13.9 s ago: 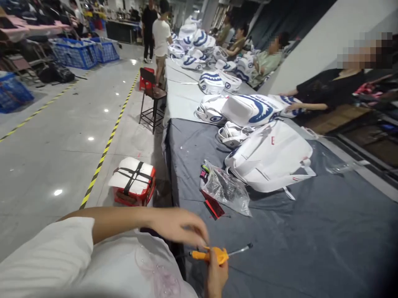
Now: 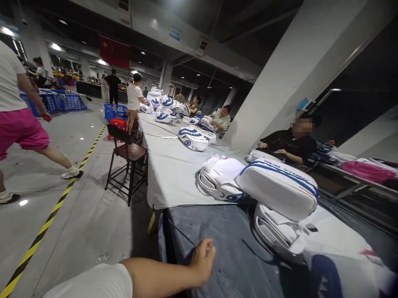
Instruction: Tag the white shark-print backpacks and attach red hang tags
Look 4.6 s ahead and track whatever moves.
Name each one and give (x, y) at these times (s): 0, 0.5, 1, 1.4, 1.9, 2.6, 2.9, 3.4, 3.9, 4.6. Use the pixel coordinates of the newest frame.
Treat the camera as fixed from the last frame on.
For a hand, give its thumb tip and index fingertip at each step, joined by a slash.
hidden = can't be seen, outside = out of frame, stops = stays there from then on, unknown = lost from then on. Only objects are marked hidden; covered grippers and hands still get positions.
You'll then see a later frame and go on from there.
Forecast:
white shark-print backpack: (345, 261) (345, 261) outside outside outside outside outside outside outside outside
left hand: (217, 253)/(219, 244) (271, 250)/(261, 226) outside outside outside/(248, 296) outside outside outside outside outside

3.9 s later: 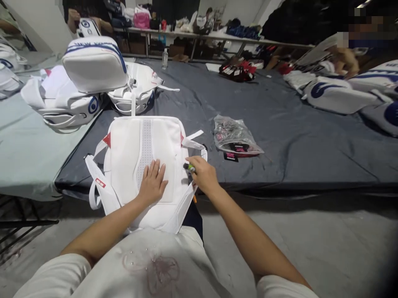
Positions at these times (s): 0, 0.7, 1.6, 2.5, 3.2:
green pen-shaped tool: (190, 167) (174, 160) (167, 129) (194, 157) (191, 157)
white shark-print backpack: (147, 172) (149, 175) (148, 177) (146, 162) (145, 160)
left hand: (165, 181)/(165, 166) (165, 180)/(165, 165) (163, 176)/(163, 163) (171, 153)/(168, 156) (170, 153)/(167, 157)
right hand: (194, 169)/(185, 161) (178, 154)/(178, 156) (168, 126)/(169, 126) (181, 153)/(179, 158) (177, 153)/(176, 158)

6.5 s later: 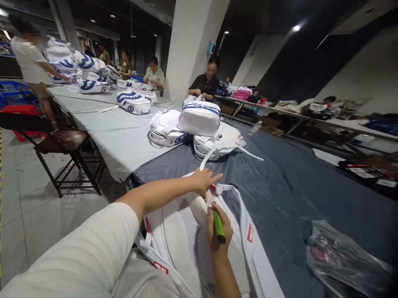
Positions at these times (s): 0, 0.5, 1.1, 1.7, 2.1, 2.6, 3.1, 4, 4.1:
green pen-shaped tool: (218, 225) (223, 238) (235, 219) (225, 196) (226, 195) (226, 218) (217, 215) (215, 214) (214, 215)
white shark-print backpack: (193, 236) (203, 236) (198, 230) (195, 230) (199, 233) (197, 228) (196, 226) stops
left hand: (207, 201)/(224, 177) (201, 206)/(226, 186) (205, 204)/(221, 186) (199, 201)/(216, 182) (202, 204)/(221, 184) (205, 201)/(219, 184) stops
right hand: (210, 216)/(211, 209) (215, 220)/(213, 213) (225, 212)/(227, 208) (208, 209)/(218, 191) (210, 208)/(218, 191) (221, 218)/(218, 213) (214, 214)/(209, 211) stops

